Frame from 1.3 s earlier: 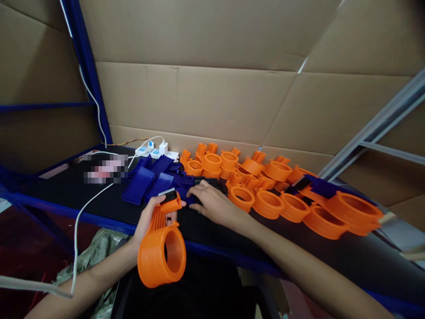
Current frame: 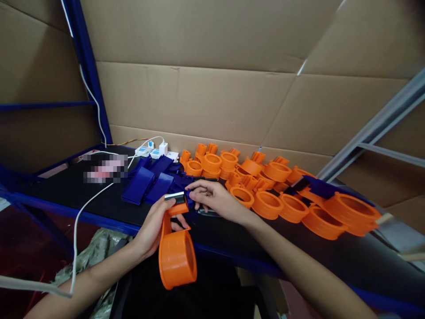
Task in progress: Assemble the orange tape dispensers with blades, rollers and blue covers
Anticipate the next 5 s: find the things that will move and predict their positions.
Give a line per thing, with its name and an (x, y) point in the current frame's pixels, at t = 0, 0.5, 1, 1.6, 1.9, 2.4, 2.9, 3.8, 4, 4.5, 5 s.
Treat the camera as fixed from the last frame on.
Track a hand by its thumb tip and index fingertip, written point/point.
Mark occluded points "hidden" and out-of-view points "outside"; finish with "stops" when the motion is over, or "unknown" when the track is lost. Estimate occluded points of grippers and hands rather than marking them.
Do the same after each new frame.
orange tape dispenser body: (176, 245) (175, 248) (176, 249) (175, 249) (174, 249) (177, 251) (184, 253) (192, 242) (187, 250) (157, 238) (168, 265)
black roller: (176, 199) (176, 201) (177, 202) (176, 202) (177, 202) (173, 206) (178, 209) hidden hidden hidden hidden
small blue side cap: (189, 199) (188, 201) (188, 202) (187, 202) (187, 202) (186, 207) (191, 210) hidden hidden (141, 201) (161, 228)
left hand: (176, 199)/(180, 202) (177, 199)/(179, 203) (177, 201)/(179, 203) (176, 201)/(178, 203) (176, 202)/(179, 204) (183, 210)/(181, 201) (181, 218)/(183, 198) (159, 202)/(181, 190) (158, 202)/(185, 193) (143, 190)/(171, 194) (162, 228)/(192, 226)
right hand: (189, 194)/(186, 190) (183, 205)/(185, 195) (184, 205)/(185, 197) (184, 205)/(185, 196) (183, 208)/(185, 196) (183, 217)/(183, 199) (191, 219)/(188, 195) (204, 231)/(195, 229) (197, 232)/(187, 237) (195, 213)/(190, 205) (170, 198)/(166, 189)

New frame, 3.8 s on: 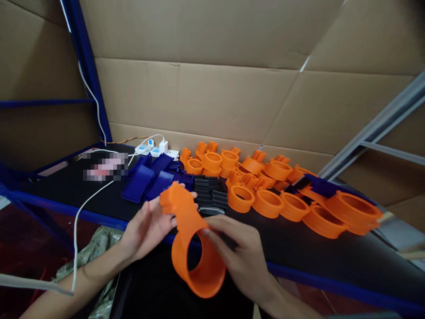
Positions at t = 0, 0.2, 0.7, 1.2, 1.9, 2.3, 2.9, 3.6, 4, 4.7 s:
orange tape dispenser body: (193, 241) (188, 248) (157, 237) (168, 263) (171, 259) (181, 228) (188, 239) (179, 233) (176, 243) (182, 230)
small blue side cap: hidden hidden (141, 200) (161, 226) (159, 220) (157, 205) (165, 212) (163, 240) (167, 268) (158, 212)
blue dispenser cover: (160, 184) (160, 184) (160, 184) (160, 184) (158, 186) (196, 199) (192, 214) (195, 228) (196, 247) (190, 218)
left hand: (159, 200)/(181, 188) (158, 200)/(186, 192) (143, 189)/(171, 193) (162, 227)/(192, 225) (162, 215)/(189, 213) (165, 199)/(172, 187) (169, 208)/(172, 190) (182, 246)/(175, 203) (189, 284)/(185, 218) (170, 208)/(168, 187)
right hand: (205, 229)/(195, 227) (198, 230)/(187, 236) (195, 211)/(191, 204) (170, 196)/(166, 188) (166, 177)/(163, 174) (190, 204)/(184, 167) (184, 227)/(178, 186) (190, 239)/(184, 202) (196, 237)/(196, 224) (200, 246)/(194, 219)

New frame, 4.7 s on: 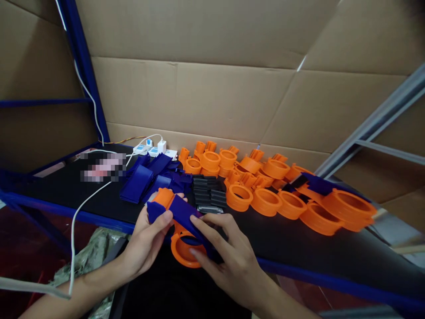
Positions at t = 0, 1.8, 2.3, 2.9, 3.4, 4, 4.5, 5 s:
orange tape dispenser body: (181, 230) (321, 243) (320, 243) (320, 243) (322, 239) (304, 216) (293, 202) hidden
orange tape dispenser body: (290, 204) (290, 204) (291, 199) (263, 189) (196, 255) (173, 256) stops
black roller: hidden (270, 224) (279, 222) (279, 222) (278, 221) hidden hidden hidden
blue dispenser cover: (189, 218) (292, 220) (298, 217) (298, 218) (298, 218) (284, 198) (274, 184) hidden
left hand: (169, 208)/(166, 187) (196, 230)/(203, 222) (199, 236)/(207, 237) (198, 235)/(208, 218) (177, 206)/(193, 215) (169, 198)/(190, 218) (170, 199)/(191, 226) (174, 200)/(195, 227)
right hand: (199, 246)/(193, 219) (338, 245)/(322, 226) (311, 180)/(311, 199) (274, 208)/(274, 207) (313, 246)/(306, 212) unknown

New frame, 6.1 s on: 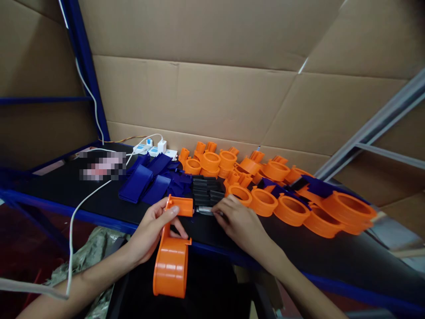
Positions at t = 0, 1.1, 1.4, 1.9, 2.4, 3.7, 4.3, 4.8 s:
orange tape dispenser body: (172, 252) (180, 257) (175, 255) (172, 253) (178, 248) (173, 250) (164, 249) (165, 248)
serrated metal blade: (206, 210) (190, 207) (183, 201) (180, 199) (179, 196) (176, 196) (167, 194) (167, 193)
black roller: hidden hidden hidden hidden (211, 184) (175, 202) (172, 199) (172, 198)
left hand: (179, 206)/(183, 208) (193, 223)/(190, 215) (185, 209)/(190, 207) (182, 205)/(187, 202) (181, 204)/(186, 200) (177, 203)/(180, 202) (169, 195)/(177, 201) (169, 195)/(177, 203)
right hand: (217, 211)/(214, 213) (198, 206)/(195, 209) (197, 193)/(192, 192) (207, 187)/(204, 184) (207, 187)/(205, 182) (191, 210)/(182, 210) (187, 182)/(182, 175) (187, 178)/(184, 174)

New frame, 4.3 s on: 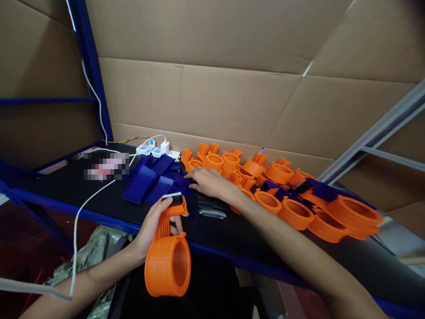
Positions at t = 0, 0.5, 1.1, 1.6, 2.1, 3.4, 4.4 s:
orange tape dispenser body: (168, 250) (169, 249) (169, 249) (178, 245) (176, 245) (196, 245) (173, 244)
small blue side cap: hidden hidden (191, 173) (187, 194) (186, 197) (194, 198) hidden
left hand: (173, 196)/(181, 202) (173, 196)/(181, 204) (173, 196)/(181, 202) (175, 196)/(181, 199) (175, 195)/(177, 200) (172, 199)/(183, 187) (148, 189)/(179, 190)
right hand: (191, 184)/(185, 176) (190, 179)/(187, 175) (190, 179)/(186, 168) (190, 201)/(183, 189) (188, 208)/(186, 192) (197, 208)/(190, 192) (179, 233)/(181, 233)

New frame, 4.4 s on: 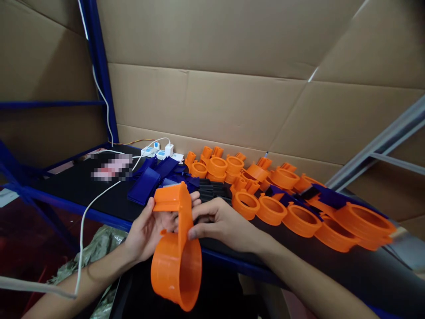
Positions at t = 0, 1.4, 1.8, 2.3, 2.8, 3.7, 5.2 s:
orange tape dispenser body: (177, 246) (186, 262) (192, 244) (198, 253) (198, 253) (184, 241) (188, 235)
serrated metal blade: hidden hidden hidden hidden (172, 214) (169, 237) (162, 212)
small blue side cap: hidden (166, 222) (167, 214) (177, 227) (178, 231) (176, 263) (168, 232)
blue dispenser cover: (166, 182) (176, 161) (200, 221) (206, 227) (209, 230) (205, 247) (203, 229)
left hand: (153, 191)/(183, 192) (171, 222)/(189, 205) (175, 209)/(175, 195) (187, 235)/(180, 200) (191, 238)/(182, 201) (192, 274)/(188, 212) (185, 234)/(176, 196)
right hand: (183, 235)/(185, 236) (189, 157)/(190, 152) (189, 239)/(189, 186) (192, 240)/(189, 193) (197, 243)/(191, 195) (202, 236)/(210, 226) (208, 245)/(206, 216)

